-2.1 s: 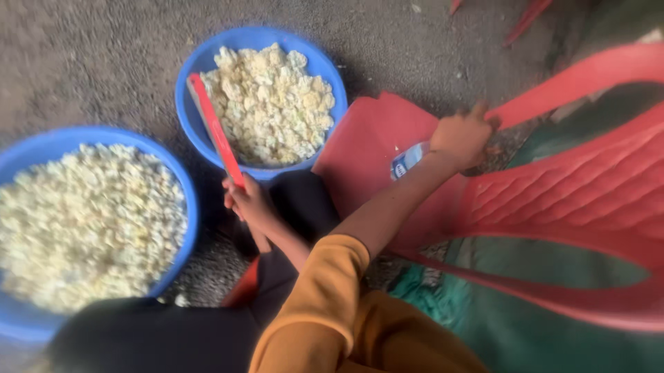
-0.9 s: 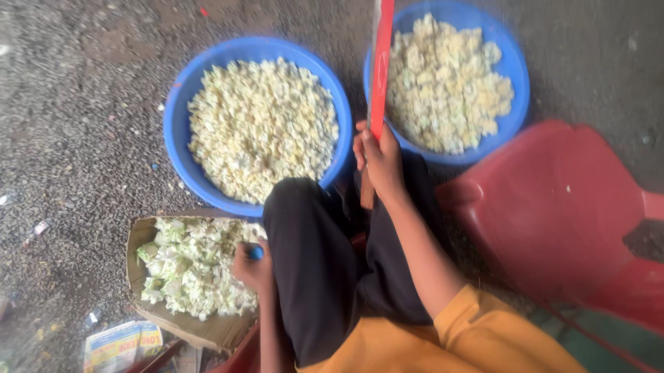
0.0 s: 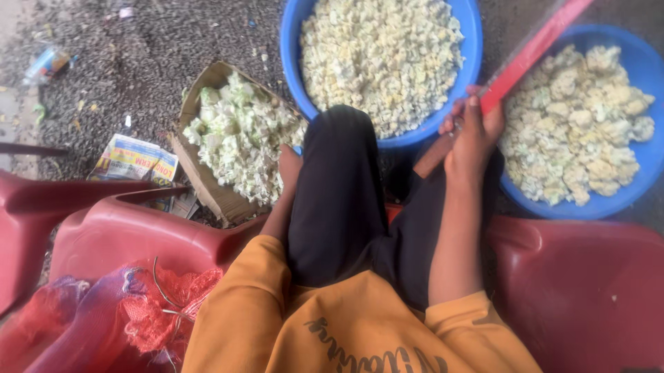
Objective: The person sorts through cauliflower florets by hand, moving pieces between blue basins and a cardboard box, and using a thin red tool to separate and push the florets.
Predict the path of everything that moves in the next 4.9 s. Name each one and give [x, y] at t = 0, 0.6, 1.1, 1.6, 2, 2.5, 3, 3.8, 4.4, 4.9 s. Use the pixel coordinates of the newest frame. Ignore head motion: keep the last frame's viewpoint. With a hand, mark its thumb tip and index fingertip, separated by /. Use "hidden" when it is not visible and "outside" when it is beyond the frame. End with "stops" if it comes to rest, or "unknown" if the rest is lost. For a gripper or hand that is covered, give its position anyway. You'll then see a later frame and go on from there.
red knife with wooden handle: [498, 88] [552, 122] [567, 112] [572, 93] [564, 97] [559, 110] [562, 128] [583, 137] [615, 139] [620, 141]
clear plastic bottle with blue cap: [297, 151] hidden hidden hidden hidden hidden hidden [301, 157] [308, 150] [314, 145]
left hand: [305, 145]/[290, 149] [326, 173]/[319, 172] [331, 156]/[326, 156] [315, 171]/[308, 171] [313, 163]/[305, 162] [318, 128]/[313, 135] [299, 98]/[302, 102] [305, 149]/[301, 149] [313, 159]/[304, 161] [324, 149]/[303, 141]
right hand: [473, 98]/[471, 92] [522, 128]/[523, 122] [521, 125]/[522, 119] [514, 112]/[512, 107] [508, 116]/[505, 110] [508, 126]/[504, 120] [516, 137]/[515, 131] [540, 142]/[537, 136] [554, 144]/[551, 138] [558, 156]/[557, 151]

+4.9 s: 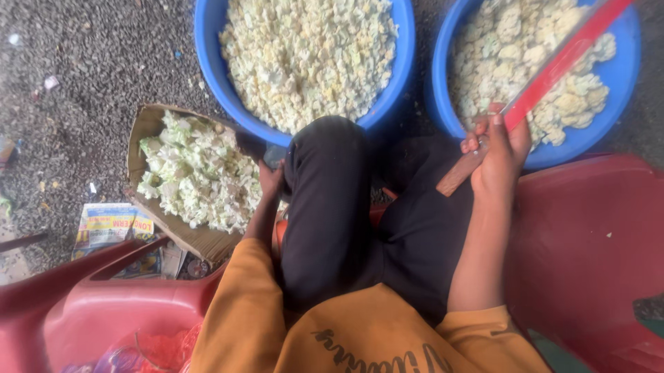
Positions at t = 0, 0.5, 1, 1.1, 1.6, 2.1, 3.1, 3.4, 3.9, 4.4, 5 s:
red knife with wooden handle: [532, 95] [612, 109] [506, 116] [506, 115] [493, 108] stops
left hand: [285, 158]/[263, 156] [282, 170]/[262, 169] [230, 197]/[220, 201] [217, 208]/[210, 210] [213, 93]/[203, 69] [318, 109]/[313, 61] [291, 101]/[275, 72] [324, 78]/[304, 53] [345, 50]/[335, 17] [315, 109]/[314, 61] [313, 101]/[301, 56]
right hand: [496, 115]/[494, 108] [569, 127]/[582, 110] [504, 130]/[530, 110] [499, 131]/[527, 114] [528, 59]/[532, 46] [315, 115]/[312, 84] [341, 81]/[335, 51] [333, 103]/[327, 46] [472, 51]/[478, 37] [318, 87]/[315, 75] [354, 85]/[352, 78]

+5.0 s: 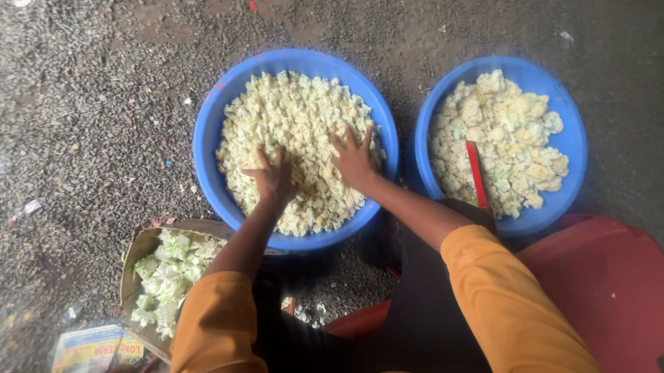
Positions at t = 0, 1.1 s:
right hand: [344, 172]/[341, 166] [307, 190]/[297, 162]

